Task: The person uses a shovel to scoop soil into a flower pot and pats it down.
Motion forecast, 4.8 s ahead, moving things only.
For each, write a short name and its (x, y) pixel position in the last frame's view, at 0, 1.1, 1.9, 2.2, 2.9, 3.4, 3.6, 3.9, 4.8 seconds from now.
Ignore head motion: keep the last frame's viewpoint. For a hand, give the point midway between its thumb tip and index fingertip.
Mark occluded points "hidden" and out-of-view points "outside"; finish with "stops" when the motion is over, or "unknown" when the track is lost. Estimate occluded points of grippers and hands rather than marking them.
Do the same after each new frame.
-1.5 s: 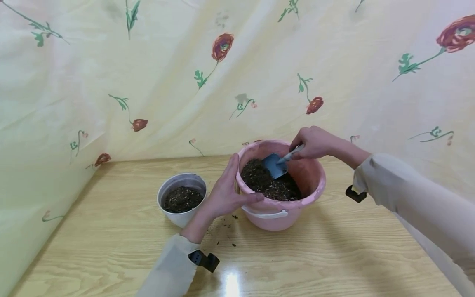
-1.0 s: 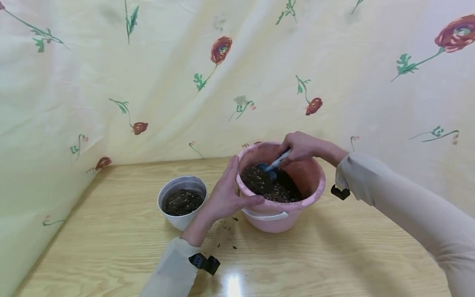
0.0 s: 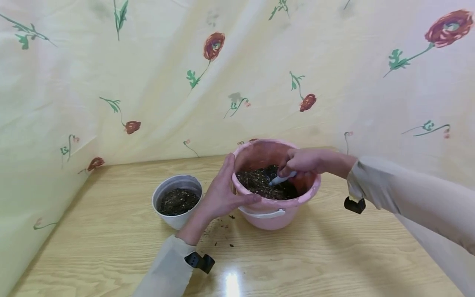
small light blue garden shovel: (276, 181) (272, 185) (275, 173) (277, 172) (281, 167) (288, 159) (291, 157) (294, 155) (288, 156)
right hand: (289, 179) (288, 189) (292, 178) (293, 178) (296, 172) (307, 165) (307, 162) stops

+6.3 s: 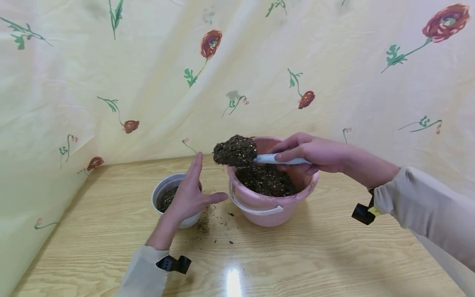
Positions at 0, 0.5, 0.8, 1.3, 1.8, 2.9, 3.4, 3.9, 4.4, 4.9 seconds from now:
small light blue garden shovel: (262, 158) (251, 162) (245, 165) (233, 171) (220, 180) (205, 184) (200, 187) (197, 198) stops
right hand: (280, 163) (269, 165) (260, 166) (249, 175) (234, 183) (216, 185) (209, 190) (207, 202) stops

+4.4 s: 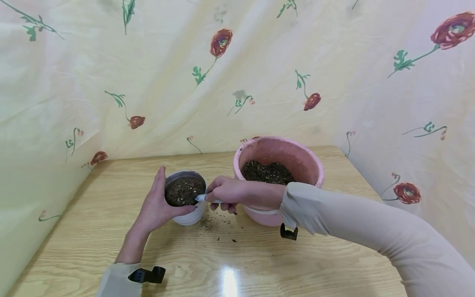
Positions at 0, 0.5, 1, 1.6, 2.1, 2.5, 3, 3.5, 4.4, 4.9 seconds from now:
small light blue garden shovel: (201, 198) (201, 197) (204, 196) (203, 190) (203, 182) (207, 177) (210, 167) (217, 161) (247, 145) (274, 139)
right hand: (212, 202) (213, 201) (218, 193) (213, 184) (213, 174) (216, 169) (224, 157) (234, 150) (266, 142) (292, 136)

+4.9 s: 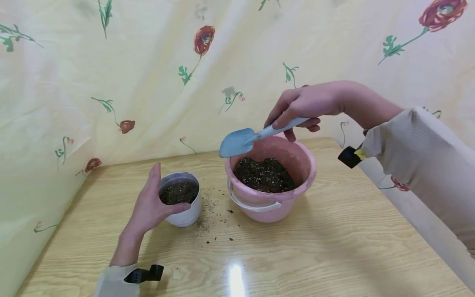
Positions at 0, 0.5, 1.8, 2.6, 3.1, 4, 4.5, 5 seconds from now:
small light blue garden shovel: (259, 136) (284, 140) (288, 149) (282, 149) (271, 144) (254, 157) (258, 161) (265, 167)
left hand: (181, 183) (196, 178) (251, 165) stops
right hand: (277, 132) (302, 136) (304, 147) (300, 148) (287, 141) (270, 155) (279, 155) (284, 160)

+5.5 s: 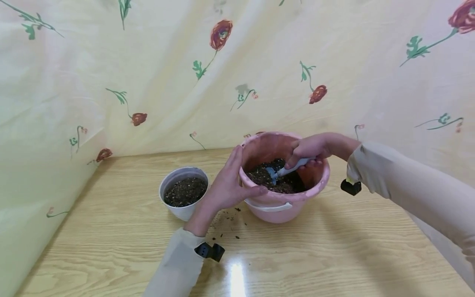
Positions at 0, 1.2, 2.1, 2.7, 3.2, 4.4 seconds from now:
small light blue garden shovel: (281, 172) (286, 173) (287, 164) (289, 162) (289, 162) (273, 164)
right hand: (299, 170) (309, 171) (310, 170) (316, 169) (316, 168) (301, 172)

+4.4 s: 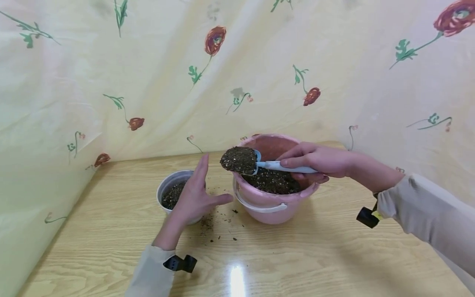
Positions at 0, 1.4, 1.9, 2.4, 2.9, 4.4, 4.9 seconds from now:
small light blue garden shovel: (267, 165) (230, 169) (217, 169) (210, 168) (205, 170) (196, 183) (195, 179)
left hand: (227, 173) (190, 180) unknown
right hand: (294, 172) (253, 174) (239, 173) (228, 171) (221, 172) (211, 176) (205, 174)

